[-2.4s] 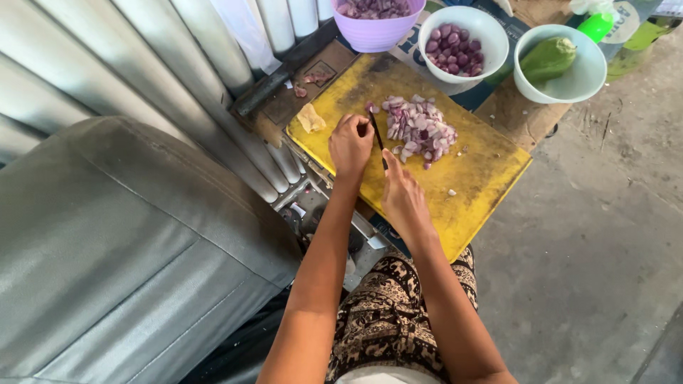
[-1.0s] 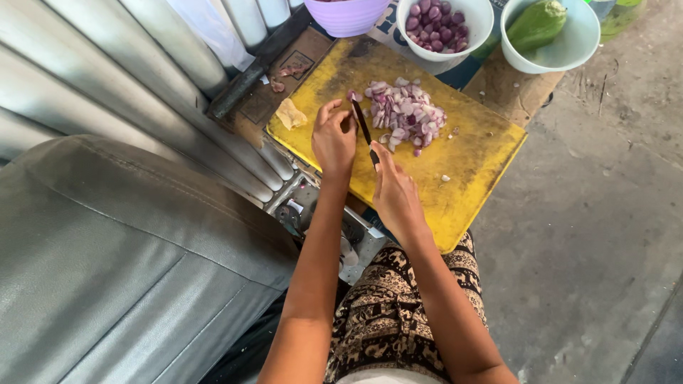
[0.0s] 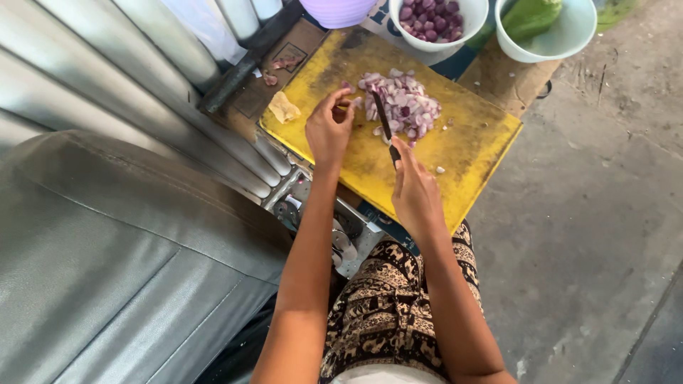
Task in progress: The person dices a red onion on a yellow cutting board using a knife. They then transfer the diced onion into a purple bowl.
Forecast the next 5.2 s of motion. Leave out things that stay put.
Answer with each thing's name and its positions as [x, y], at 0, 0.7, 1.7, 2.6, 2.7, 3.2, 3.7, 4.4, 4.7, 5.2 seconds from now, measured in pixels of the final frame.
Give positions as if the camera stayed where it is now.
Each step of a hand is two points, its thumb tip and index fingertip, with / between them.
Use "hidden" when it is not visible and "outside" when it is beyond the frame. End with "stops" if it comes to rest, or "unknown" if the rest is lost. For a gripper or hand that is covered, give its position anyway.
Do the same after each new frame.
black-handled kitchen knife: [386, 130] [421, 148] [471, 101] [457, 114] [460, 107] [369, 123] [391, 123] [386, 128] [386, 125] [382, 124]
peeled red shallot: hidden hidden [444, 25] [399, 83] [363, 105] [326, 134] [361, 125] [356, 115] stops
yellowish ginger chunk: [283, 107] [283, 107] [283, 107] [283, 107] [283, 107] [283, 107] [283, 107] [278, 100] [260, 68] [253, 76]
left hand: [354, 106]/[348, 92] [394, 131]/[400, 101] [444, 29]/[454, 18] [400, 91]/[395, 75] [361, 114]/[357, 101] [329, 141]/[321, 128] [365, 131]/[361, 123] [296, 103]/[275, 81] [271, 80]/[261, 48] [319, 102]/[314, 81]
right hand: [399, 164]/[396, 137] [430, 184]/[439, 151] [454, 137]/[471, 124] [447, 131]/[469, 110] [446, 135]/[469, 114] [370, 149]/[370, 126] [394, 163]/[401, 137] [391, 165]/[397, 142] stops

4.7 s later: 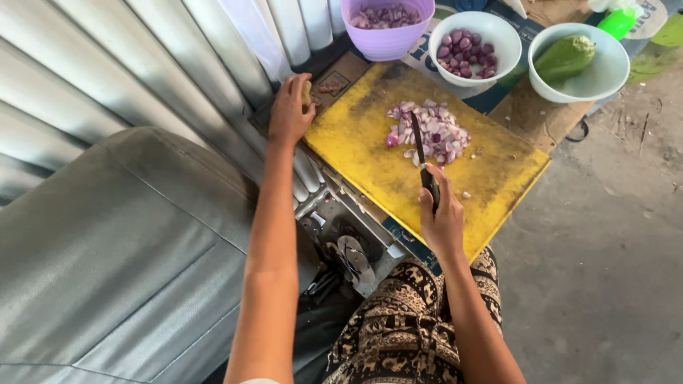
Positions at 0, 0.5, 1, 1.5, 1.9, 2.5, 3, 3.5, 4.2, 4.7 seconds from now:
black-handled kitchen knife: [419, 153] [416, 151] [419, 149] [390, 151] [378, 153] [376, 139] [393, 162] [384, 152] [379, 152] [373, 137]
peeled red shallot: [392, 140] [392, 140] [364, 124] stops
left hand: [314, 104]/[308, 76] [357, 126]/[354, 108] [371, 130]/[363, 121] [362, 130]/[359, 126] [366, 129]/[362, 125] stops
right hand: [423, 188]/[430, 166] [423, 186]/[426, 165] [426, 186]/[429, 167] [396, 177]/[401, 153] [382, 190]/[387, 162] [380, 169]/[384, 145] [394, 189]/[400, 162] [387, 187]/[392, 159] [382, 185]/[387, 158] [376, 177]/[379, 151]

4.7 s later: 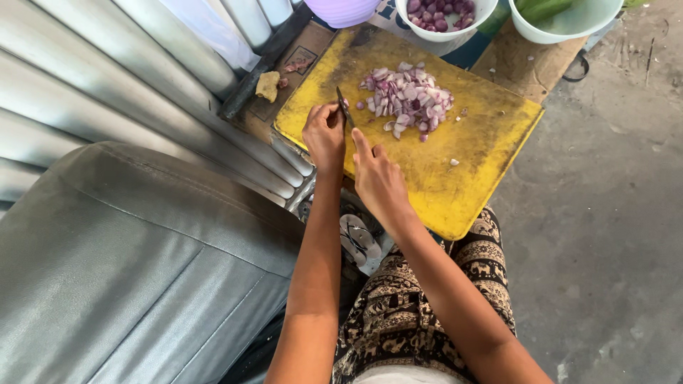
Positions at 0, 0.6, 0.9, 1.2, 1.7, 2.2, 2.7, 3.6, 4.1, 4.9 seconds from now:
black-handled kitchen knife: [348, 115] [362, 137] [358, 134] [355, 134] [349, 120] [356, 135] [357, 136] [352, 128] [349, 118] [362, 132]
right hand: [357, 158]/[357, 130] [372, 171]/[374, 145] [366, 169]/[368, 140] [363, 168]/[364, 140] [358, 153]/[359, 127] [363, 167]/[365, 141] [366, 169]/[368, 142] [361, 163]/[362, 136] [359, 150]/[359, 126] [370, 166]/[371, 138]

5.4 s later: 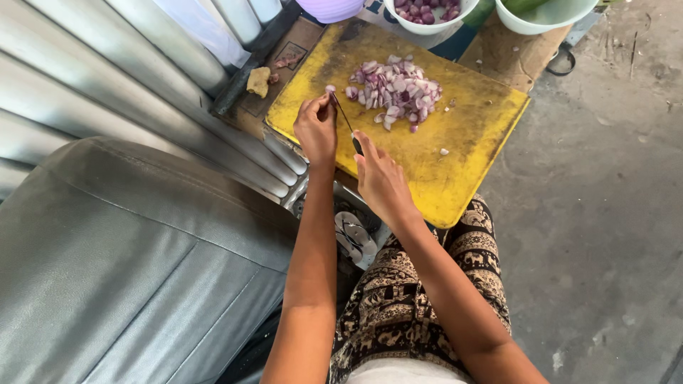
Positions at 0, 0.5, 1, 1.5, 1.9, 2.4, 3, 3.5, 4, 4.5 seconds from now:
black-handled kitchen knife: [348, 124] [346, 129] [345, 124] [342, 116] [351, 132] [357, 126] [338, 119] [361, 119] [371, 123] [353, 123]
peeled red shallot: [330, 99] [329, 101] [330, 102] [330, 103] [332, 101] [334, 99] [312, 96] [329, 101] [340, 103] [339, 104]
left hand: [329, 100]/[326, 96] [331, 99]/[327, 95] [332, 102]/[327, 100] [332, 102]/[327, 98] [331, 101]/[328, 100] [338, 103]/[332, 97] [321, 98]/[311, 91] [335, 106]/[327, 96] [338, 106]/[334, 90] [342, 107]/[338, 103]
right hand: [358, 158]/[359, 131] [355, 161]/[357, 133] [351, 156]/[353, 129] [349, 149]/[352, 122] [358, 161]/[359, 135] [373, 156]/[369, 135] [347, 141]/[342, 115] [373, 149]/[370, 125] [378, 152]/[378, 128] [362, 164]/[361, 136]

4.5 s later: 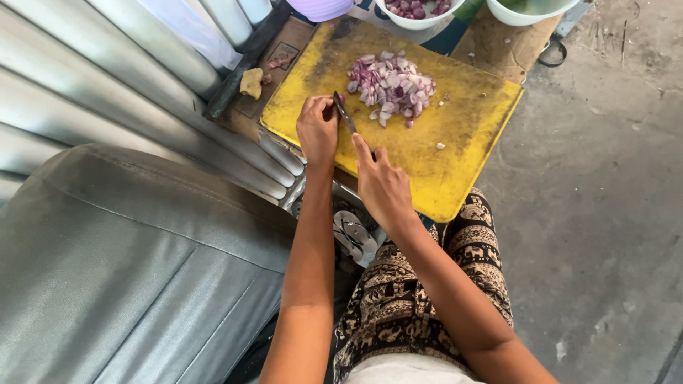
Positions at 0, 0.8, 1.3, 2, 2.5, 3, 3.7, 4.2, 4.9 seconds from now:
black-handled kitchen knife: [349, 122] [359, 125] [351, 124] [354, 128] [352, 124] [348, 119] [364, 121] [348, 127] [346, 120]
right hand: [359, 163]/[358, 134] [370, 160]/[371, 136] [361, 161]/[360, 135] [364, 163]/[364, 139] [363, 160]/[362, 134] [357, 157]/[356, 131] [374, 151]/[374, 126] [357, 161]/[359, 135] [355, 153]/[355, 128]

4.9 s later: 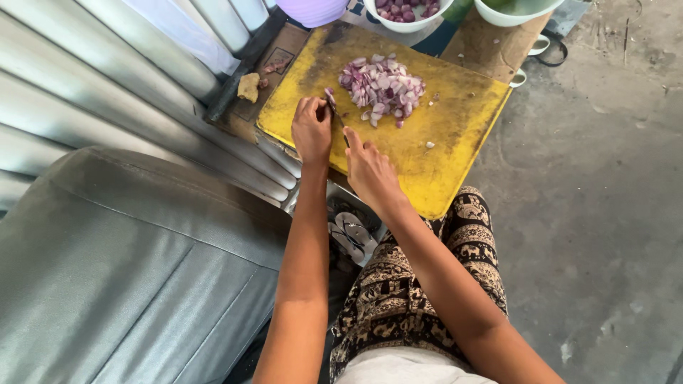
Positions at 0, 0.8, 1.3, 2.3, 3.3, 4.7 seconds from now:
black-handled kitchen knife: [339, 119] [345, 124] [344, 126] [341, 122] [363, 134] [349, 124]
right hand: [349, 152]/[349, 128] [356, 154]/[354, 130] [354, 156]/[354, 132] [349, 149]/[349, 126] [378, 156]/[372, 132] [362, 153]/[360, 131]

